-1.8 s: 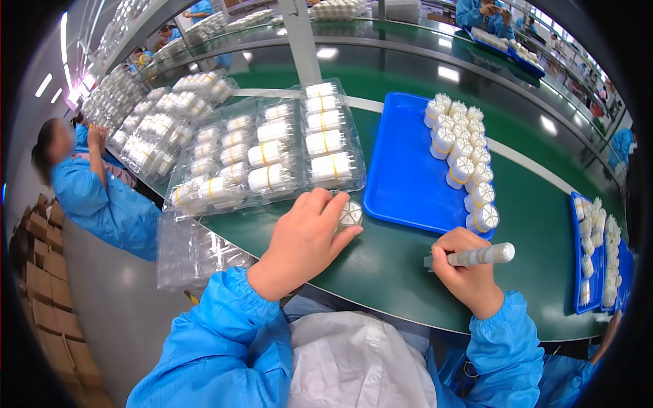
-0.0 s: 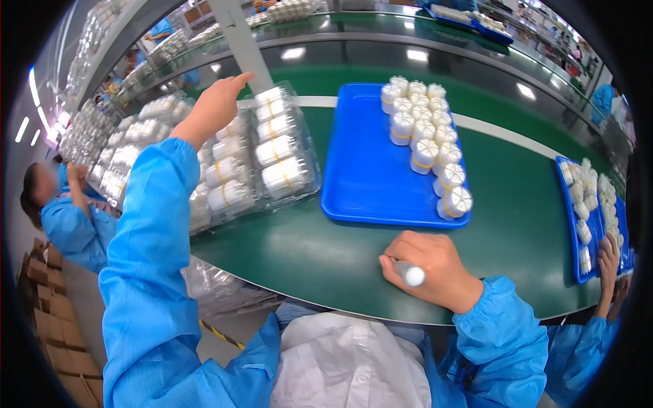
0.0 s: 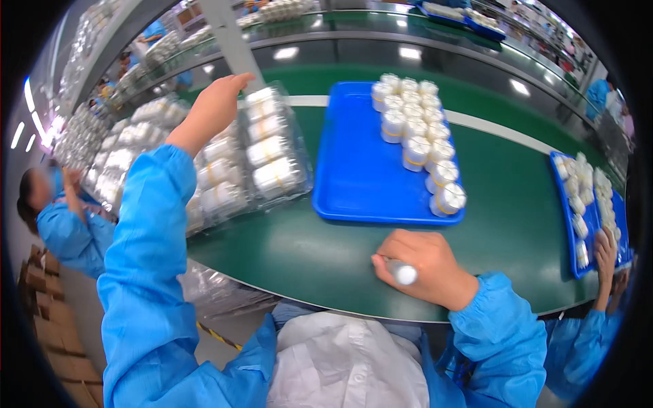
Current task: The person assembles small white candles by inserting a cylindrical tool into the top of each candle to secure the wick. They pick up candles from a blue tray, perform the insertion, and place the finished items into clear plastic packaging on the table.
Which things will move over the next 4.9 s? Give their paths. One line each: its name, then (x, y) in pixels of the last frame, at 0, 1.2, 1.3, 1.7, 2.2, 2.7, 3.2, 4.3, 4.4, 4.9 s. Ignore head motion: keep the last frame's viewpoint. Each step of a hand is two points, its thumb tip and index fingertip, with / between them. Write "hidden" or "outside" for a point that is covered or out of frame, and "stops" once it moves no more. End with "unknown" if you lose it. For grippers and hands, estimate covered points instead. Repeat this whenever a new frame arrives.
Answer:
tape-wrapped cylindrical hand tool: (399, 271) (450, 223) (448, 225) (457, 222) (442, 228) (441, 233) (440, 237) (523, 181) (527, 173) (524, 173)
rubber-banded white candle bundle: (416, 153) (376, 248) (376, 248) (375, 246) (378, 246) (377, 247) (378, 248) (300, 227) stops
left hand: (233, 96)/(251, 86) (373, 262)/(386, 228) (374, 262)/(386, 228) (378, 260)/(384, 221) (380, 263)/(384, 224) (379, 260)/(383, 222) (380, 264)/(385, 221) (309, 238)/(306, 203) (318, 232)/(315, 196) (450, 213)/(453, 174)
right hand: (377, 260)/(387, 260) (398, 229)/(405, 230) (394, 231)/(402, 231) (399, 226)/(406, 230) (393, 230)/(400, 232) (390, 235)/(398, 234) (391, 234)/(400, 236) (481, 161)/(473, 172) (488, 152)/(480, 162) (486, 157)/(479, 166)

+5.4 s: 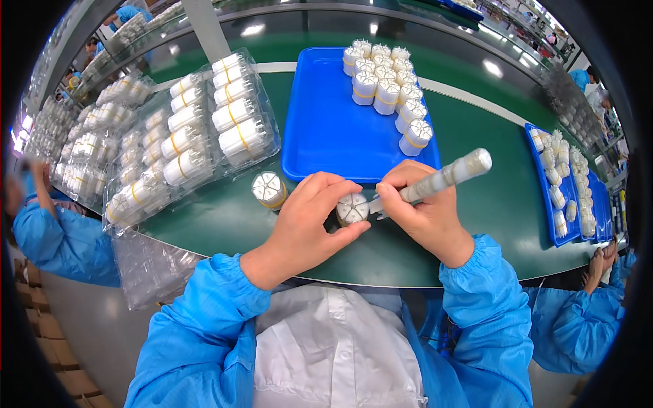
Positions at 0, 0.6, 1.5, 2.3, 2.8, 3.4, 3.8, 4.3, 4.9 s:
tape-wrapped cylindrical hand tool: (431, 184) (427, 199) (421, 193) (435, 177) (421, 191) (419, 183) (431, 171) (423, 182) (415, 191)
rubber-banded white candle bundle: (352, 209) (352, 215) (353, 210) (355, 211) (357, 212) (357, 211) (300, 250) (262, 188) hidden
left hand: (359, 224)/(355, 188) (361, 230)/(357, 191) (353, 226)/(356, 185) (358, 229)/(359, 184) (361, 228)/(363, 182) (358, 230)/(362, 185) (301, 259)/(304, 213) (273, 196)/(257, 162) (155, 93)/(142, 91)
right hand: (376, 189)/(381, 191) (370, 196)/(380, 199) (369, 191)/(379, 194) (379, 185)/(385, 187) (368, 196)/(378, 197) (372, 191)/(378, 196) (386, 176)/(390, 183) (384, 185)/(391, 191) (379, 190)/(386, 194)

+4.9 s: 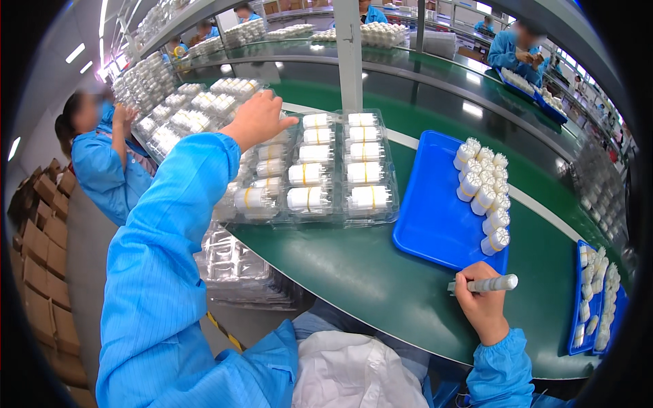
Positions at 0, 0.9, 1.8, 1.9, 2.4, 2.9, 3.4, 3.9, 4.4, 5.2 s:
tape-wrapped cylindrical hand tool: (484, 285) (472, 296) (430, 290) (425, 286) (429, 294) (515, 280) (502, 286) stops
rubber-banded white candle bundle: (495, 242) (495, 242) (495, 242) (495, 242) (491, 238) (445, 289) stops
left hand: (289, 113)/(276, 104) (287, 122)/(267, 122) (402, 173)/(419, 152) (430, 221)/(452, 202) (488, 250)/(497, 222) (440, 306)/(458, 276) (445, 309)/(457, 276) (444, 305)/(462, 271) (441, 301)/(460, 268) (439, 301)/(460, 271)
right hand: (457, 276)/(461, 281) (448, 285)/(455, 288) (427, 296)/(437, 291) (425, 297)/(435, 291) (427, 298)/(438, 294) (478, 272)/(479, 277) (465, 278)/(469, 283) (470, 274)/(473, 281) (474, 271)/(476, 278) (469, 275)/(473, 279)

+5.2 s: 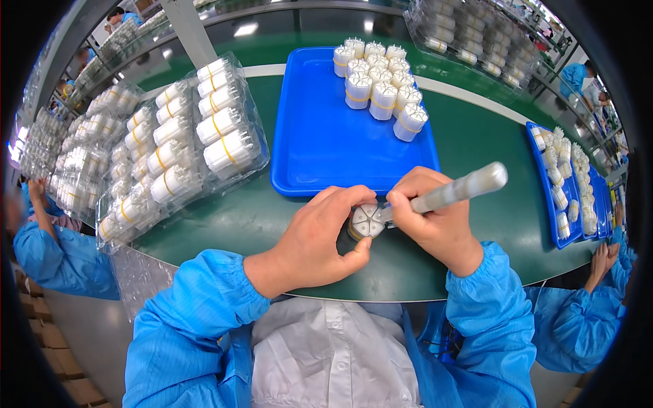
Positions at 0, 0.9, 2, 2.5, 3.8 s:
tape-wrapped cylindrical hand tool: (445, 195) (443, 191) (361, 227) (462, 199) (445, 186)
rubber-banded white candle bundle: (366, 222) (362, 224) hidden (245, 202) (245, 202)
rubber-banded white candle bundle: (410, 122) (410, 122) (406, 99) (365, 213) (377, 218)
left hand: (363, 240)/(372, 197) (369, 242)/(364, 199) (403, 131)/(416, 110) (376, 229)/(375, 188) (385, 236)/(384, 201)
right hand: (387, 198)/(395, 202) (391, 192)/(396, 199) (346, 238)/(356, 235) (402, 200)/(407, 206) (409, 187)/(408, 188)

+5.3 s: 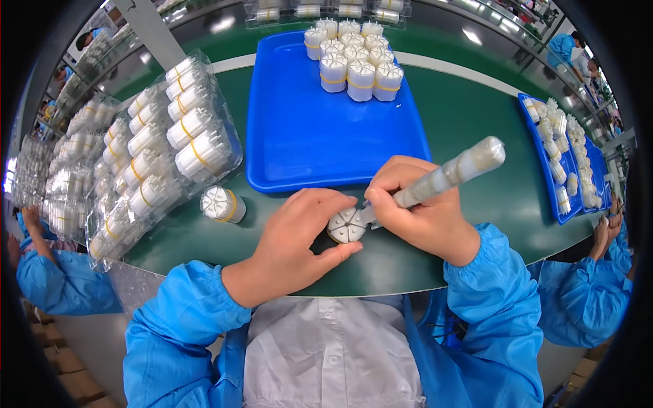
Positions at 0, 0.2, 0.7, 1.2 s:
tape-wrapped cylindrical hand tool: (434, 183) (423, 196) (436, 176) (437, 181)
left hand: (354, 249)/(353, 204) (358, 253)/(353, 204) (347, 239)/(350, 188) (353, 238)/(351, 191)
right hand: (367, 196)/(374, 199) (359, 209)/(368, 209) (371, 188)/(379, 191) (368, 191)/(378, 197)

